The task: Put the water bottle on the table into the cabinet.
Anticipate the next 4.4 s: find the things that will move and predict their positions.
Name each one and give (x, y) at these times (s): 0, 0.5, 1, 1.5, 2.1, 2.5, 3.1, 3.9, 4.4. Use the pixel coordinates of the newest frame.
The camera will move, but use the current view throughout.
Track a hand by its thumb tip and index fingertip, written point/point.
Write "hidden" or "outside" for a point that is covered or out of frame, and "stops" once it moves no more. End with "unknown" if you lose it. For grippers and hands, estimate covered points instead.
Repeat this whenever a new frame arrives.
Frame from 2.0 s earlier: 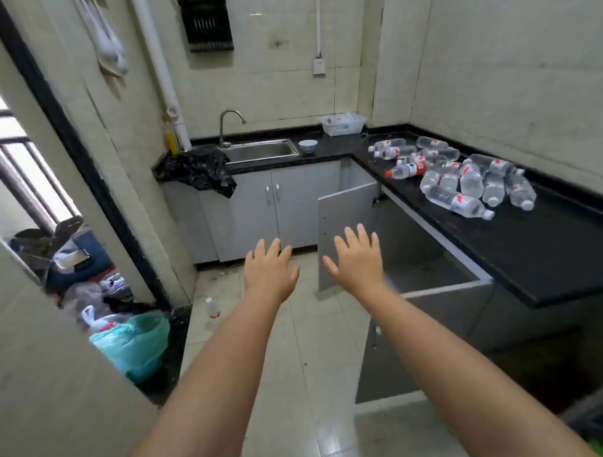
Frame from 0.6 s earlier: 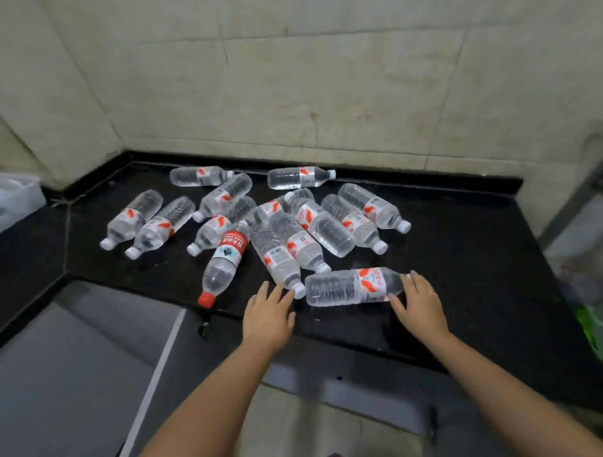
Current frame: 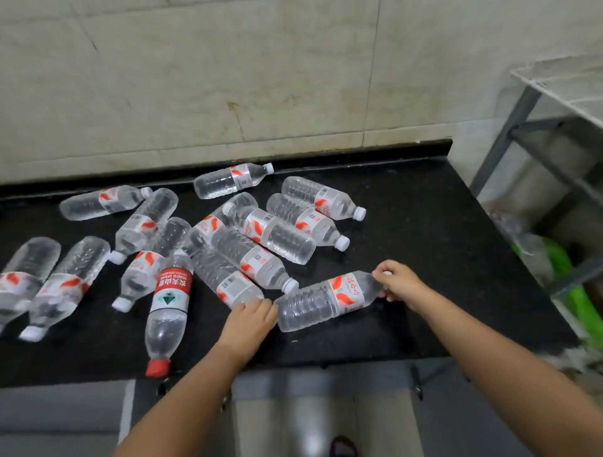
clear water bottle with white cap: (330, 300) (302, 329) outside outside (371, 387) (372, 383) (382, 372) (395, 352) (395, 351)
clear water bottle with white cap: (226, 280) (224, 299) outside outside (338, 394) (337, 386) (342, 389) (355, 381) (386, 358)
left hand: (255, 342)/(264, 323) (249, 329)/(242, 303) outside outside (339, 378)/(334, 379) (342, 369)/(332, 364) (335, 371)/(335, 351) (350, 365)/(350, 351) (386, 361)/(379, 351)
right hand: (377, 276)/(378, 281) (320, 299)/(312, 282) outside outside/(392, 456) (373, 375)/(369, 364) (373, 368)/(369, 355) (387, 358)/(385, 350) (399, 341)/(400, 331) (399, 346)/(401, 326)

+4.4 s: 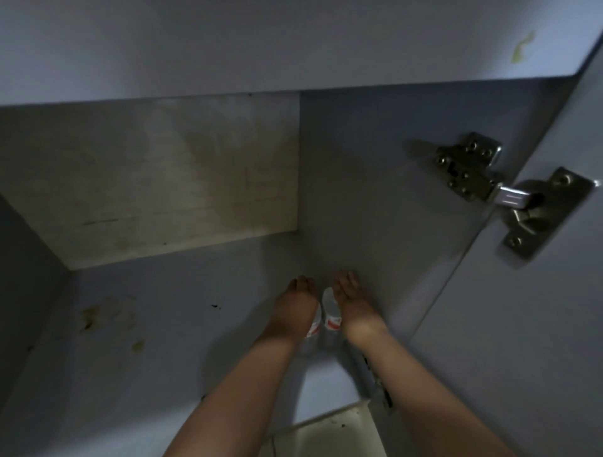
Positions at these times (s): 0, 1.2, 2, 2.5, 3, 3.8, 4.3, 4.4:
clear water bottle with white cap: (332, 318) (339, 304) stops
clear water bottle with white cap: (313, 326) (302, 307) stops
clear water bottle with white cap: outside outside outside outside hidden hidden outside (209, 428)

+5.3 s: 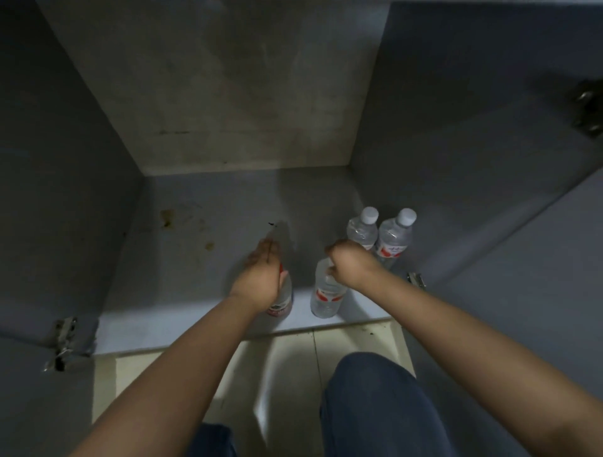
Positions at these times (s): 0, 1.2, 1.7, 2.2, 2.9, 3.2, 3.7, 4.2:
water bottle with red cap and red label: (280, 295) (282, 293) (293, 259) (308, 248) (299, 239) stops
clear water bottle with white cap: (328, 289) (331, 246) (331, 242) (331, 242) (331, 236) stops
left hand: (285, 265)/(273, 234) (284, 276)/(267, 244) (294, 234)/(283, 219) (307, 222)/(298, 213) (256, 289)/(252, 257) unknown
right hand: (331, 265)/(333, 259) (333, 221)/(332, 211) (344, 220)/(333, 204) (345, 228)/(333, 199) (303, 290)/(327, 299) unknown

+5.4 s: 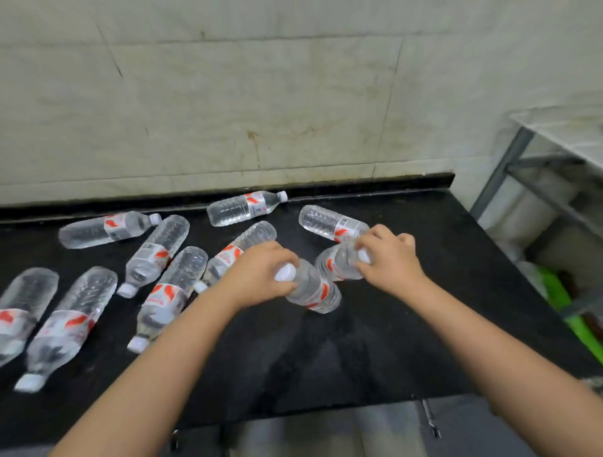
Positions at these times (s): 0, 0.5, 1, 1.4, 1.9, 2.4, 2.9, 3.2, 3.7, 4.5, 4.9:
clear water bottle with white cap: (311, 287) (352, 450) outside outside (310, 432) (311, 434) stops
clear water bottle with white cap: (340, 262) (464, 443) outside outside (347, 427) (347, 424) (341, 413) (342, 416) (344, 417) (335, 393) (334, 391)
left hand: (300, 287)/(295, 270) outside/(353, 409) outside outside/(331, 452) (310, 427)/(311, 411) (315, 412)/(303, 391) (313, 416)/(301, 394) (313, 416)/(301, 394) (315, 414)/(305, 392) (314, 409)/(305, 388) (318, 415)/(311, 389)
right hand: (355, 256)/(350, 242) (485, 433)/(455, 404) outside (370, 456)/(362, 442) (348, 417)/(344, 408) (351, 413)/(349, 409) (337, 393)/(339, 385) (347, 408)/(340, 401) (344, 405)/(343, 394) (336, 381)/(334, 373) (335, 380)/(330, 366)

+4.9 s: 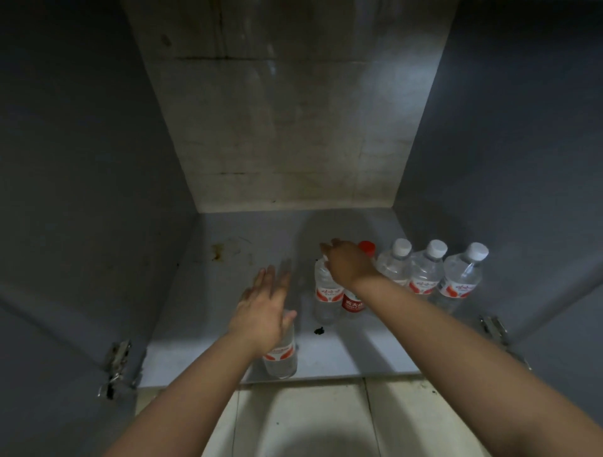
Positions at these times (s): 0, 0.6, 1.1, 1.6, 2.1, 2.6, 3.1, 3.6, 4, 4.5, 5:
clear water bottle with white cap: (280, 351) (282, 325) (295, 291) (292, 298) (302, 289) (305, 288) (300, 273) stops
clear water bottle with white cap: (328, 288) (330, 287) (330, 290) (331, 290) (331, 288) (332, 289) (332, 272) stops
left hand: (294, 304)/(285, 261) (284, 295)/(273, 281) (294, 267)/(289, 252) (308, 260)/(286, 250) (303, 260)/(305, 241) (302, 259)/(302, 233) (263, 348)/(250, 308) unknown
right hand: (331, 260)/(323, 243) (343, 265)/(326, 233) (345, 266)/(329, 235) (347, 270)/(327, 236) (345, 268)/(327, 235) (346, 275)/(333, 237) (357, 362)/(380, 372) unknown

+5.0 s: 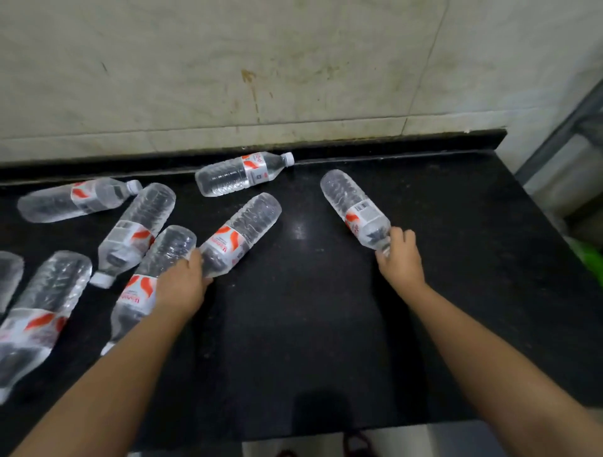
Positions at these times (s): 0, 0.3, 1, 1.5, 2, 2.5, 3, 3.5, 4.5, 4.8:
clear water bottle with white cap: (237, 236) (243, 266) outside outside (312, 447) (302, 422) (296, 424) (295, 423) (292, 421) (281, 411)
clear water bottle with white cap: (356, 210) (382, 279) outside outside (344, 446) (333, 413) (328, 413) (319, 407) (306, 374) (307, 375)
left hand: (208, 277)/(192, 253) (222, 311)/(213, 275) outside outside (307, 438)/(303, 422) (296, 406)/(290, 385) (298, 391)/(287, 369) (295, 391)/(285, 370) (289, 403)/(290, 388) (280, 384)/(267, 377)
right hand: (382, 249)/(389, 234) (398, 327)/(414, 314) outside outside (348, 434)/(340, 421) (331, 397)/(324, 379) (328, 397)/(318, 379) (317, 388)/(317, 382) (303, 359)/(298, 342) (303, 360)/(297, 343)

